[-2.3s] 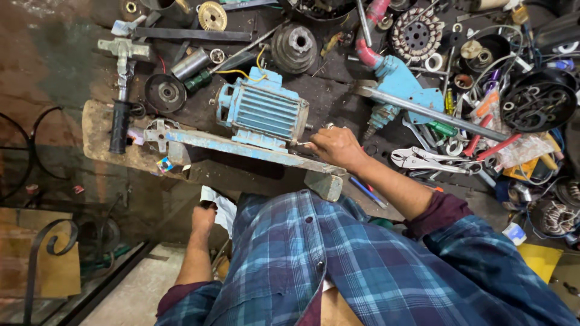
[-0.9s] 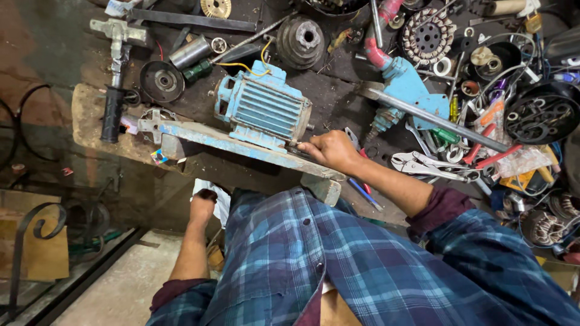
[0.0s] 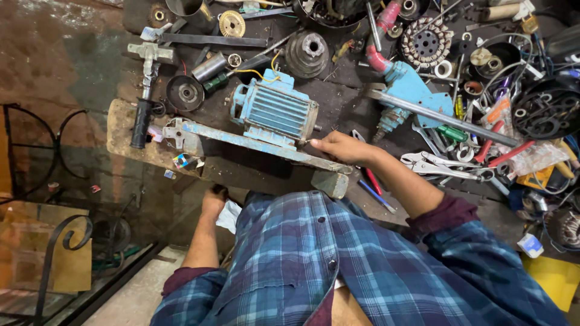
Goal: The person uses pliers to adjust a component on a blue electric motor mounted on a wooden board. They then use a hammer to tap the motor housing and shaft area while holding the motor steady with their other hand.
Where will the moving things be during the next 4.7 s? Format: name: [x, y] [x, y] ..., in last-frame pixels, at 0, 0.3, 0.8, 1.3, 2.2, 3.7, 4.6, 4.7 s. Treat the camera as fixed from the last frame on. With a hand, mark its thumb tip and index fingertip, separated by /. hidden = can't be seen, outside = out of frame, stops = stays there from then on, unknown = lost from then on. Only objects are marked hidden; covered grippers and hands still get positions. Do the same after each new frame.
small silver open-end wrench: [311, 142] [344, 139] [322, 136] [319, 132] [318, 132] [312, 137] [320, 135] [318, 134]
left hand: [228, 185]/[225, 182] [232, 188]/[230, 185] [230, 189]/[231, 190] [231, 190]/[231, 191] [232, 195]/[232, 196] [231, 199]/[233, 200] [229, 185]/[229, 187] [227, 190]/[227, 192]
right hand: [314, 142]/[336, 158] [341, 143]/[345, 141] [323, 141]/[324, 132] [322, 135]/[326, 131] [321, 134]/[329, 129] [317, 134]/[336, 149] [321, 138]/[330, 136] [321, 138]/[329, 135]

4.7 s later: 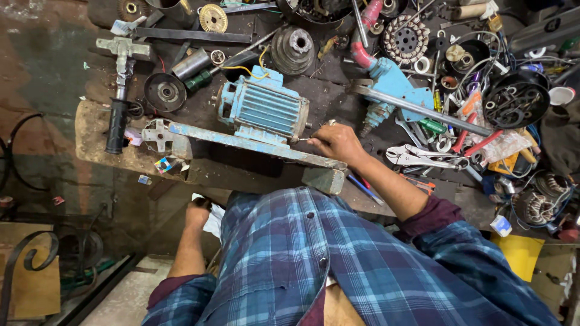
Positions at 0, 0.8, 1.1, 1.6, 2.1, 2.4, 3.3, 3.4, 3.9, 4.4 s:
right hand: [309, 144]/[317, 140] [307, 142]/[320, 140] [305, 143]/[318, 146] [305, 144]/[312, 143] [304, 142]/[317, 150] [303, 144]/[312, 151] [305, 144]/[317, 139] [303, 145]/[317, 142] stops

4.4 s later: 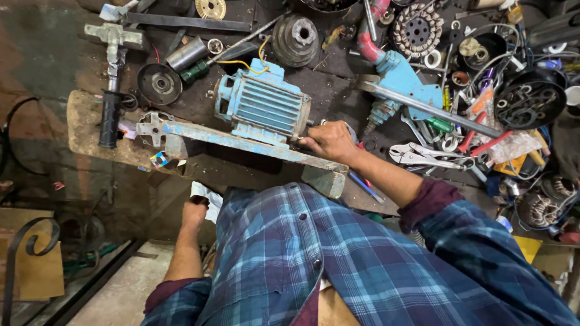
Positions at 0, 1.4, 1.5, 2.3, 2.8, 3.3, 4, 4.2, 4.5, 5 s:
small silver open-end wrench: [302, 139] [322, 147] [339, 147] [323, 96] stops
red-handled pliers: [361, 148] [361, 148] [361, 148] [361, 148] [361, 148] [348, 141] [355, 145] [335, 149] [322, 151] [323, 146]
left hand: [207, 198]/[208, 199] [98, 160]/[94, 157] [67, 131]/[60, 133] [279, 40]/[262, 24] [269, 35]/[243, 30] [252, 17]/outside [179, 59]/[165, 60] [179, 65]/[168, 73] stops
right hand: [303, 143]/[320, 142] [321, 149]/[333, 157] [340, 152]/[349, 157] [332, 197]/[332, 187] [327, 202]/[338, 180] [344, 157]/[360, 144] [353, 171]/[346, 158] [350, 166]/[342, 153] [340, 167]/[325, 145] [337, 160]/[327, 143]

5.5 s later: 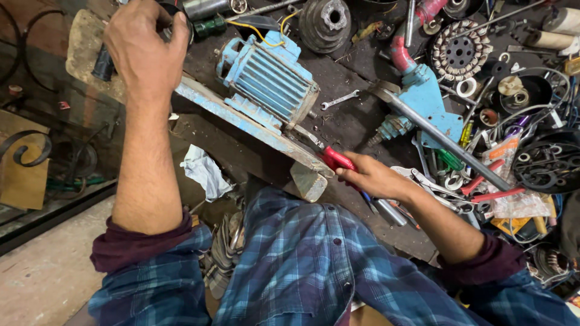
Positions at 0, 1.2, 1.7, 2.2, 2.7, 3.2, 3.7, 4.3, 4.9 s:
red-handled pliers: [330, 154] [326, 159] [334, 153] [341, 158] [367, 151] [362, 140] stops
left hand: [175, 24]/[161, 32] [177, 28]/[165, 30] [175, 31]/[169, 32] [182, 35]/[170, 34] [162, 26]/[152, 28] [166, 1]/outside outside [173, 22]/[147, 6] [281, 0]/outside
right hand: [337, 172]/[333, 164] [334, 174]/[330, 146] [341, 173]/[340, 158] [342, 173]/[341, 177] [376, 179]/[384, 152] [374, 233]/[386, 221] [335, 252]/[346, 241] [317, 244]/[326, 232] [346, 254]/[357, 247]

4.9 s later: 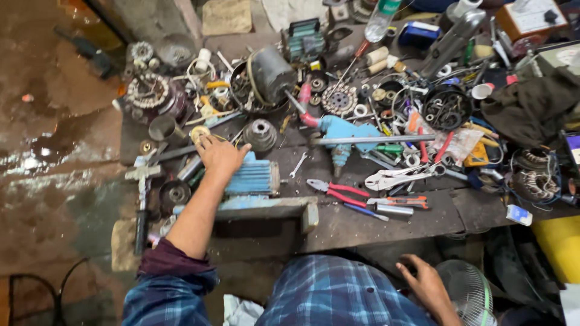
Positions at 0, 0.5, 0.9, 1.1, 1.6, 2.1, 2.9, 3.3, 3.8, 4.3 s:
blue electric motor on wooden board: [246, 184] [246, 184] [246, 184] [246, 184] [246, 184] [246, 184] [258, 175] [258, 187] [254, 205] [254, 191]
left hand: [249, 147]/[223, 143] [262, 133]/[250, 133] [242, 125]/[244, 137] [240, 130]/[242, 143] [245, 130]/[239, 140] [252, 144]/[240, 155] [255, 148]/[248, 155] [251, 151]/[237, 161] [242, 170]/[228, 163] [244, 156]/[227, 159]
right hand: [398, 265]/[403, 256] [347, 233]/[347, 228] [322, 227]/[325, 234] [337, 209]/[325, 232] [337, 202]/[324, 223] [320, 185]/[309, 211] [319, 190]/[311, 202] [323, 207]/[312, 220] [323, 230]/[312, 240] [324, 210]/[314, 226]

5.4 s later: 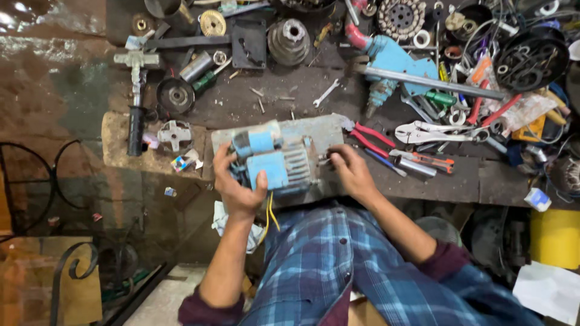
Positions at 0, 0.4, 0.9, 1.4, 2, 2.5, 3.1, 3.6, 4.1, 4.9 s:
blue electric motor on wooden board: [276, 163] [274, 162] [273, 159] [278, 161] [282, 149] [284, 149] [292, 149] [292, 156] stops
left hand: [262, 171]/[232, 155] [230, 172]/[201, 150] [207, 164]/[211, 164] [222, 169]/[225, 186] [225, 152]/[222, 169] [207, 169]/[210, 177] [168, 196]/[192, 191] [146, 187]/[160, 195] [140, 187]/[148, 184] [152, 182]/[159, 198]
right hand: [333, 158]/[329, 154] [319, 157]/[317, 151] [320, 150]/[320, 158] [324, 155]/[322, 151] [330, 145]/[333, 148] [331, 144]/[336, 155] [349, 145]/[336, 151] [368, 170]/[370, 173] [368, 189]/[362, 199] [427, 97]/[440, 78]

